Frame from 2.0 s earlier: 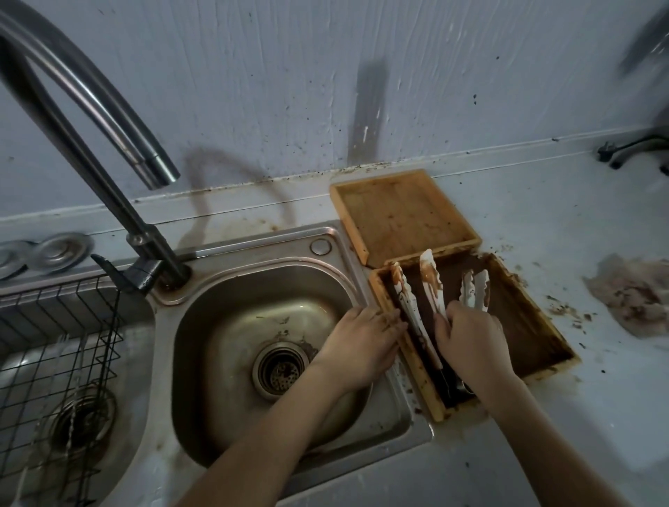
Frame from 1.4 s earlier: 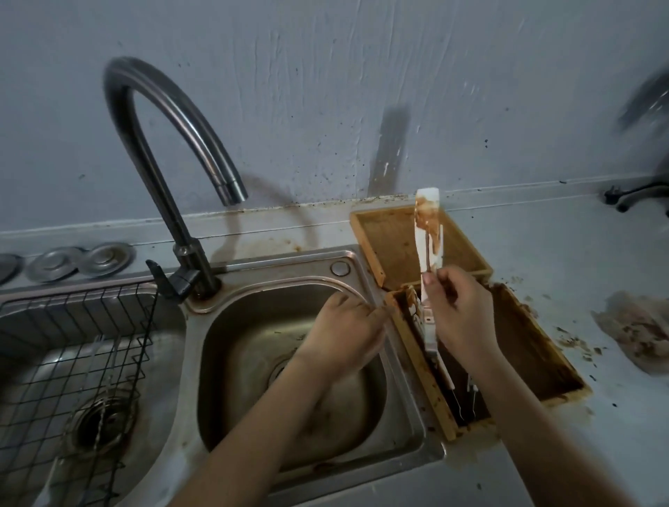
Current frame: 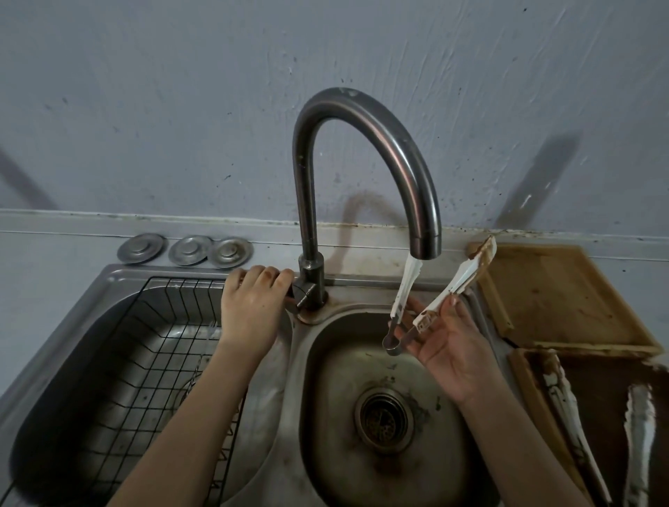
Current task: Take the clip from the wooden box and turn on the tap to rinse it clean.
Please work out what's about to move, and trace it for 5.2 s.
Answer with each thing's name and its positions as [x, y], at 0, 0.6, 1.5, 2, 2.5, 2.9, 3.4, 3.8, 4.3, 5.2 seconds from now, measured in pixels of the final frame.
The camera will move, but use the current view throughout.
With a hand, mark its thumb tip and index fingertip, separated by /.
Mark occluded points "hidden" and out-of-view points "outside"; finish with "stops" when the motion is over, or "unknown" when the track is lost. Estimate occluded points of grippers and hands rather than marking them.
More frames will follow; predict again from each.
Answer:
white-tipped metal tongs: [431, 296] [437, 297] [445, 297] [433, 299] [429, 306] [389, 307] [391, 314] [384, 320] [384, 316] [391, 331]
left hand: [277, 295]/[278, 282] [284, 300]/[271, 288] [346, 323]/[336, 298] [419, 346]/[412, 355] [388, 341]/[395, 347] [376, 353]/[396, 363] [390, 367]/[410, 368] [404, 365]/[425, 367] [400, 363]/[409, 376] [419, 351]/[418, 330]
right hand: [440, 295]/[430, 295] [449, 298]/[438, 298] [457, 298]/[446, 298] [441, 297]/[423, 297] [422, 301]/[411, 304] [369, 338]/[370, 312] [375, 329]/[373, 331] [379, 326]/[374, 320] [390, 335]/[389, 345] [404, 327]/[412, 354]

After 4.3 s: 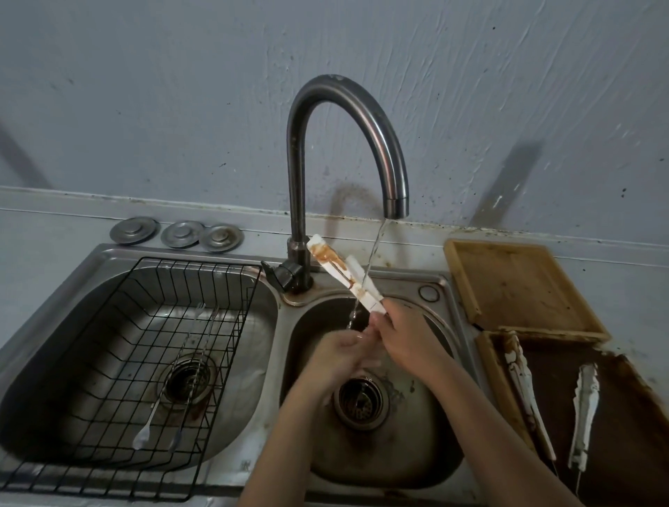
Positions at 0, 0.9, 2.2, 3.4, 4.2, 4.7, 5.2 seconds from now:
white-tipped metal tongs: [364, 293] [369, 302] [388, 326] [408, 327] [399, 319] [403, 322] [405, 322]
left hand: [376, 334]/[384, 346] [392, 320]/[393, 303] [380, 321]/[384, 324] [349, 317]/[360, 334] [354, 304]/[354, 306] [380, 320]/[371, 314] [343, 317]/[353, 308]
right hand: [369, 310]/[367, 318] [381, 299]/[387, 324] [409, 322]/[420, 348] [431, 337]/[441, 351] [414, 339]/[426, 350] [427, 337]/[450, 301] [428, 342]/[436, 341]

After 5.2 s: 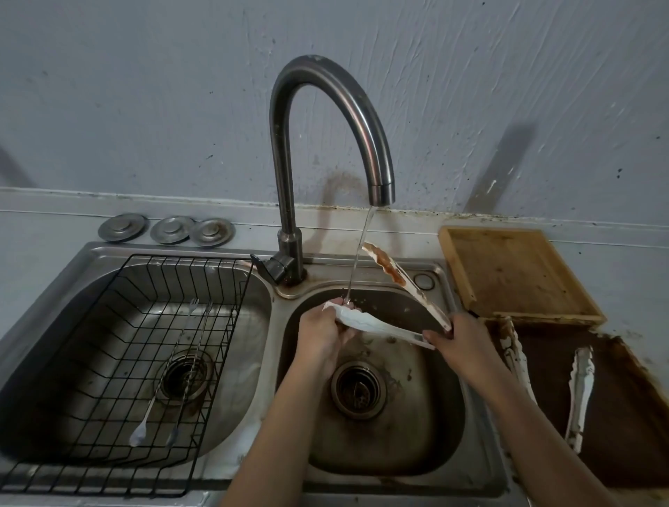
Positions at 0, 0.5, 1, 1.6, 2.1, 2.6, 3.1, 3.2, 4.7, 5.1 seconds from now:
white-tipped metal tongs: [398, 312] [403, 312] [392, 312] [398, 320] [396, 328] [407, 302] [388, 280] [375, 284] [341, 288] [338, 290]
left hand: [336, 309]/[346, 300] [367, 314]/[344, 295] [361, 318]/[348, 294] [336, 295]/[329, 278] [364, 295]/[374, 285] [342, 295]/[341, 291] [371, 304]/[382, 289] [372, 312]/[374, 293] [344, 302]/[350, 297] [345, 303]/[349, 293]
right hand: [422, 331]/[430, 330] [427, 325]/[435, 325] [414, 329]/[423, 336] [415, 341]/[423, 348] [415, 376]/[406, 375] [423, 314]/[417, 331] [390, 303]/[389, 292] [379, 309]/[377, 297] [361, 293]/[360, 308] [357, 302]/[349, 305]

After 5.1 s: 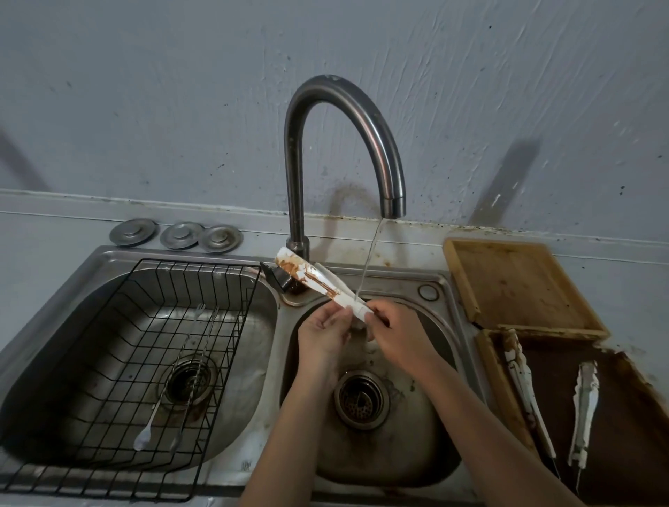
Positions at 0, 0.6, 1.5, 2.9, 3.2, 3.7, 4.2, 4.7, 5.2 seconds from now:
white-tipped metal tongs: [345, 298] [358, 299] [362, 312] [402, 329] [391, 312] [396, 306] [391, 314] [375, 318] [377, 318]
left hand: [351, 312]/[355, 302] [367, 314]/[373, 311] [365, 324]/[363, 322] [354, 318]/[361, 328] [339, 291]/[350, 303] [320, 297]/[334, 295] [343, 318]/[345, 309] [321, 314]/[325, 306] [353, 301]/[376, 300]
right hand: [363, 311]/[355, 314] [377, 311]/[375, 320] [381, 335]/[375, 325] [419, 347]/[428, 356] [396, 333]/[404, 337] [435, 369]/[416, 332] [428, 348]/[415, 318] [414, 339]/[412, 296] [375, 333]/[378, 299]

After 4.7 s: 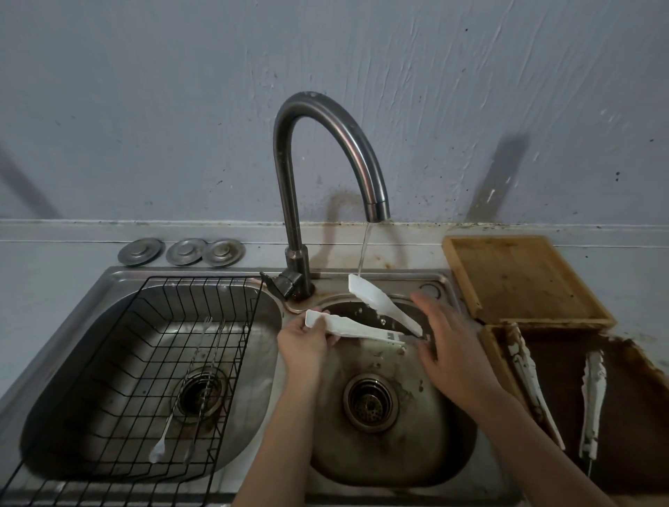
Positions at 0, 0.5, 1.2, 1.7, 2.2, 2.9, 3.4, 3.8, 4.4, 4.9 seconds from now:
white-tipped metal tongs: [376, 320] [378, 320] [377, 327] [360, 324] [356, 311] [345, 321] [364, 309] [388, 372] [400, 358] [517, 270]
left hand: [324, 319]/[327, 311] [353, 304]/[374, 302] [362, 267]/[368, 272] [313, 296]/[320, 293] [353, 329]/[372, 329] [311, 295]/[313, 298] [274, 282]/[274, 276] [283, 283]/[275, 269] [308, 294]/[272, 282] [486, 307]/[491, 287]
right hand: [415, 339]/[410, 296] [377, 335]/[378, 302] [364, 341]/[363, 339] [374, 351]/[375, 317] [349, 265]/[342, 252] [344, 309]/[360, 334] [369, 287]/[360, 332] [375, 358]/[395, 356] [388, 353]/[411, 367] [504, 279]/[529, 261]

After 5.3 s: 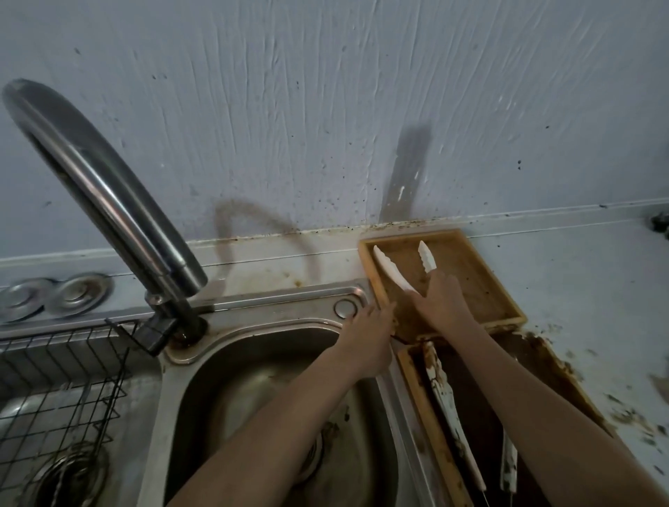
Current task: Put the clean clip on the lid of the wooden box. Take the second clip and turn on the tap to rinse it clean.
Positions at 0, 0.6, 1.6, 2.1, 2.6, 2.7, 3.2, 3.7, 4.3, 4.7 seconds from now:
white-tipped metal tongs: [483, 431] [483, 429] [287, 346] [298, 326] [324, 326] [322, 327] [326, 328] [323, 329] [282, 337] [255, 342]
metal faucet lever: [136, 336] [136, 336] [136, 325] [144, 333] [141, 336] [139, 337] [136, 339] [122, 347] [110, 359] [110, 359]
left hand: [383, 343]/[393, 297] [402, 414]/[427, 385] [133, 332]/[124, 299] [138, 343]/[131, 328] [129, 348]/[125, 340] [128, 350]/[124, 341] [128, 355]/[121, 345] [141, 351]/[102, 322] [257, 397]/[255, 375] [237, 391]/[222, 397]
right hand: [407, 290]/[426, 275] [441, 401]/[457, 425] [302, 327]/[282, 330] [304, 313]/[297, 309] [324, 311]/[315, 309] [322, 313]/[315, 308] [325, 314]/[318, 308] [324, 313]/[315, 309] [286, 327]/[274, 329] [227, 391]/[239, 357]

